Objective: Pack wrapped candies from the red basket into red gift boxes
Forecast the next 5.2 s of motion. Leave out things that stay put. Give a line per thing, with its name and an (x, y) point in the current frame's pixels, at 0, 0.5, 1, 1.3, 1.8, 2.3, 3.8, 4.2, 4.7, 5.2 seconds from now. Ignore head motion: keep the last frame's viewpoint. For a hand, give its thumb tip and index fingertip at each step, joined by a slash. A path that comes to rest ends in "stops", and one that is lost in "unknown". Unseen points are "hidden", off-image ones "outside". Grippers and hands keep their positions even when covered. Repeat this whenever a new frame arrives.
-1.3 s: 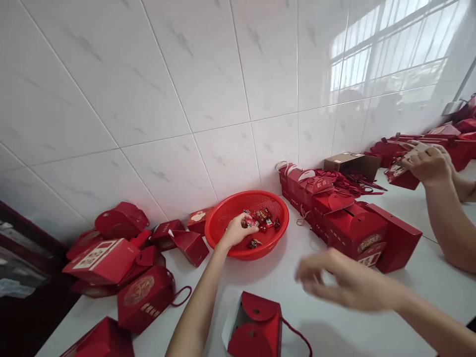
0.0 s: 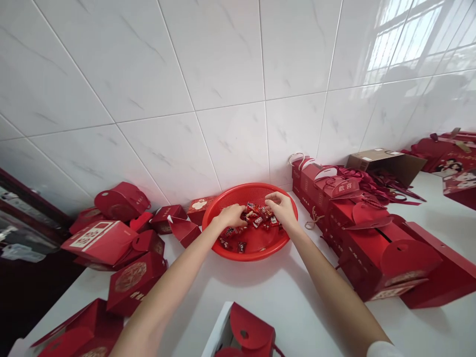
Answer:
bunch of red wrapped candies: hidden hidden hidden hidden hidden (259, 218) (276, 202) stops
left hand: (246, 225)/(246, 218) (241, 238)/(242, 222) (237, 252)/(233, 243) (238, 255)/(241, 240) (238, 258)/(239, 244) (254, 222)/(257, 218) (247, 209)/(251, 209) (267, 214)/(263, 211) (242, 210)/(248, 211) (270, 239)/(274, 234)
right hand: (266, 201)/(265, 200) (267, 202)/(266, 201) (267, 202)/(266, 201) (266, 203)/(266, 202) (264, 204)/(264, 204) (256, 213)/(258, 211) (275, 196)/(277, 197) stops

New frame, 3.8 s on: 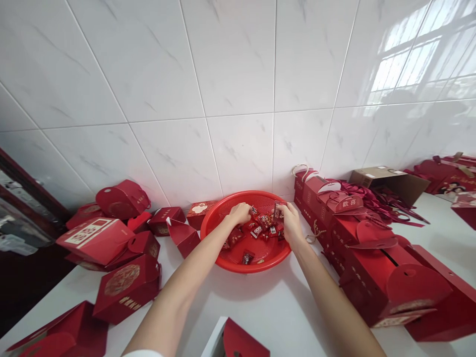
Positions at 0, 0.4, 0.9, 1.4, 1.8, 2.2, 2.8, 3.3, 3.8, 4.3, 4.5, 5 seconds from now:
bunch of red wrapped candies: (278, 212) (280, 210) (280, 211) (281, 210) (281, 210) (280, 211) (278, 211) (259, 217) (269, 212) stops
left hand: (247, 217)/(251, 217) (268, 224)/(264, 220) (243, 218)/(248, 219) (269, 250)/(273, 246) (248, 274)/(249, 263) (238, 227)/(238, 225) (239, 241)/(238, 236) (244, 218)/(247, 216) (235, 227)/(241, 219) (240, 213)/(240, 217) (239, 215)/(241, 214) (232, 236)/(243, 234)
right hand: (278, 206)/(280, 207) (279, 205)/(281, 206) (279, 205)/(280, 206) (280, 205)/(282, 208) (279, 205)/(282, 208) (278, 205)/(280, 207) (277, 206)/(279, 206) (256, 213)/(255, 210) (266, 209)/(268, 211) (267, 209)/(268, 209) stops

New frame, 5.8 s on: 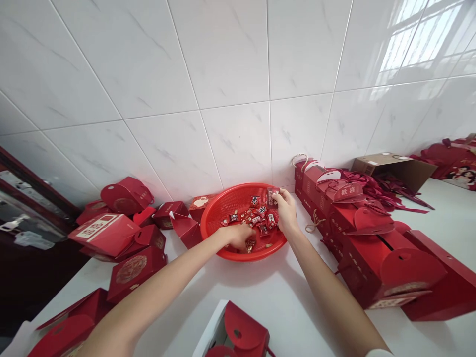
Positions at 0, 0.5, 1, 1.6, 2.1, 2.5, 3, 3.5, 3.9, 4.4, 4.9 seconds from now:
bunch of red wrapped candies: (272, 198) (275, 198) (276, 198) (276, 201) (276, 200) (273, 199) (257, 201) (261, 212) (260, 211) (261, 208) (266, 204)
left hand: (247, 252)/(254, 245) (252, 210)/(255, 210) (256, 209)/(256, 211) unknown
right hand: (273, 195)/(273, 192) (276, 195)/(276, 192) (277, 195)/(277, 193) (276, 196)/(276, 195) (275, 197)/(276, 195) (271, 196)/(272, 194) (258, 197)/(260, 196) (260, 210)/(265, 213) (256, 209)/(260, 211) (256, 203)/(260, 207) (261, 197)/(265, 201)

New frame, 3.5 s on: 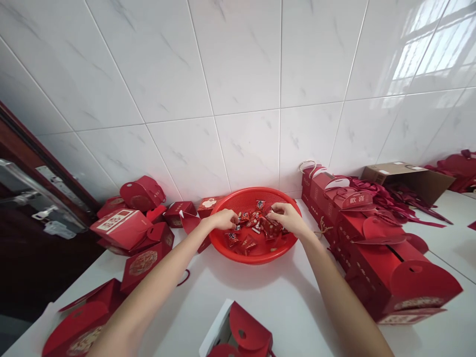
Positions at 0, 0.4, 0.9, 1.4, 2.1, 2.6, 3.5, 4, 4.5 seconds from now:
bunch of red wrapped candies: (269, 215) (267, 214) (269, 211) (273, 207) (281, 203) (280, 200) (282, 201) (273, 200) (287, 196)
left hand: (235, 229)/(237, 228) (238, 235)/(239, 226) (243, 222)/(247, 223) (245, 225)/(250, 227) (269, 206)/(262, 210) (271, 195)/(271, 194) (256, 220)/(249, 220) (270, 187)/(272, 194) (269, 221)/(266, 219)
right hand: (267, 213)/(272, 216) (263, 212)/(267, 214) (264, 206)/(268, 210) (269, 200)/(273, 204) (276, 195)/(280, 198) (279, 193)/(280, 195) (281, 194)/(281, 195) (273, 196)/(274, 195) (292, 186)/(293, 187)

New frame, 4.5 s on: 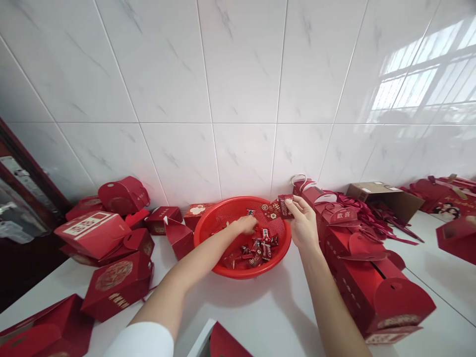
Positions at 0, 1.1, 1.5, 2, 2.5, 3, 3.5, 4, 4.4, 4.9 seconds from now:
red gift box with cord handles: (223, 343) (223, 343) (223, 343) (225, 351) (220, 348) (215, 341) (212, 334) (215, 336) (223, 337) (229, 337)
bunch of red wrapped candies: (280, 208) (260, 307) (258, 348) outside outside outside outside outside outside outside
bright red and gold candy packet: hidden (208, 335) outside (225, 304) (220, 318) (200, 324) (200, 315) (208, 319) (216, 308) (220, 353)
left hand: (259, 232)/(256, 230) (215, 336)/(232, 308) outside/(217, 356) (220, 309)/(224, 320) (217, 308)/(217, 329) (201, 312)/(203, 325) (204, 300)/(196, 317) (213, 301)/(202, 319) (222, 294)/(213, 309) (221, 339)/(233, 305)
right hand: (286, 198)/(286, 199) (252, 289)/(248, 275) (243, 343)/(241, 320) outside outside outside outside outside outside outside/(251, 355)

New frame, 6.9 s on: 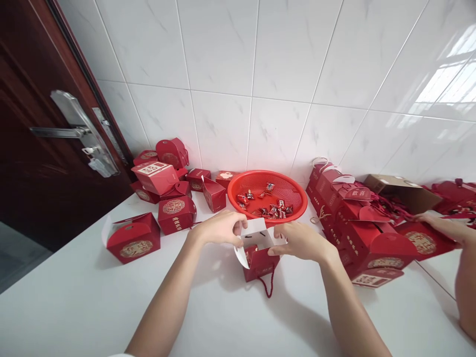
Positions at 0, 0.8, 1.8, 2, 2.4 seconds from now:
red gift box with cord handles: (260, 254) (257, 258) (267, 263) (279, 263) (289, 278)
left hand: (241, 245)/(245, 232) (262, 260)/(254, 239) (269, 244)/(255, 236) (259, 234)/(258, 222) (296, 259)/(302, 222)
right hand: (270, 249)/(276, 240) (264, 264)/(270, 255) (316, 254)/(312, 258) (320, 246)/(313, 239) (284, 262)/(295, 249)

